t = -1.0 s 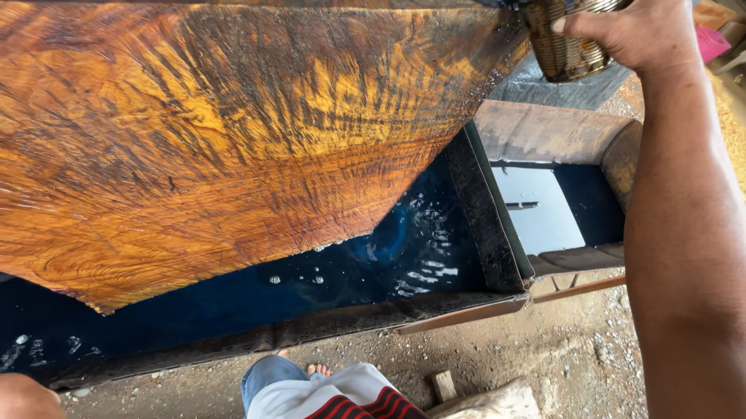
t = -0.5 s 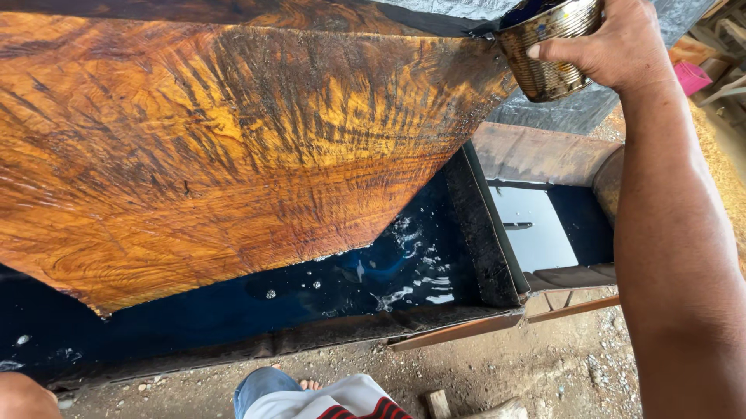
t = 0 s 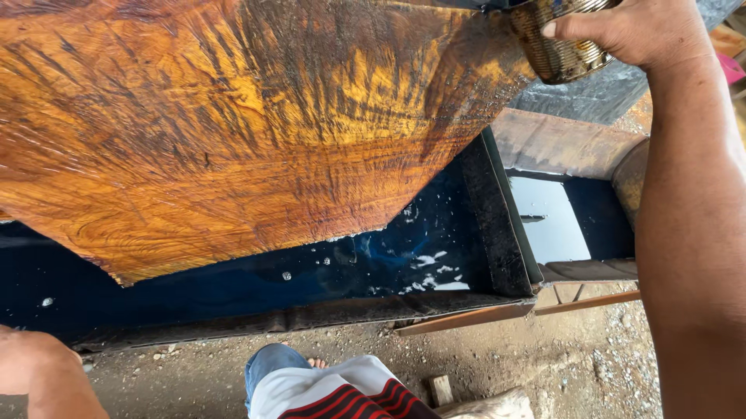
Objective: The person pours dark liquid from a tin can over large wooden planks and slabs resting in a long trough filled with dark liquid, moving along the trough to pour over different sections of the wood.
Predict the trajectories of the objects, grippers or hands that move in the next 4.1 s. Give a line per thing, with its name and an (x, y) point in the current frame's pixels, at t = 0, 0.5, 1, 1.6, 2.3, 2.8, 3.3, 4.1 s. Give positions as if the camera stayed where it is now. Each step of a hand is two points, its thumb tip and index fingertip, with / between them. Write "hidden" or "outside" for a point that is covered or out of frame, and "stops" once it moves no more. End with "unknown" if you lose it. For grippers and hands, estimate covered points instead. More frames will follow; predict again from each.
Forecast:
ribbed metal tin can: (562, 37) (550, 0) (533, 22) outside outside outside outside hidden
left hand: (71, 356)/(12, 339) (1, 313)/(2, 329) outside outside (3, 323)/outside (2, 323)/outside (2, 320)/outside (1, 322)/outside
right hand: (558, 36)/(586, 7) (540, 21)/outside (524, 17)/outside (502, 6)/outside outside (450, 2)/outside outside unknown

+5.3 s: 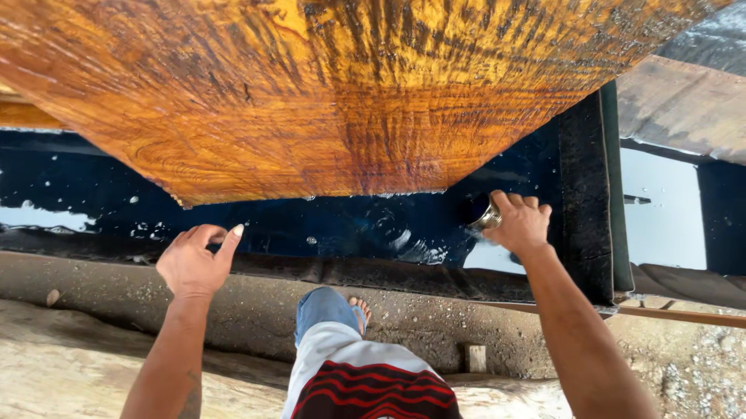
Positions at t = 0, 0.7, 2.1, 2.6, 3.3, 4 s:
ribbed metal tin can: (485, 214) (466, 218) outside outside outside outside
left hand: (240, 229)/(222, 236) (231, 222)/(218, 237) (232, 211)/(224, 225) stops
right hand: (485, 236)/(495, 194) (461, 237)/(480, 196) outside outside outside outside

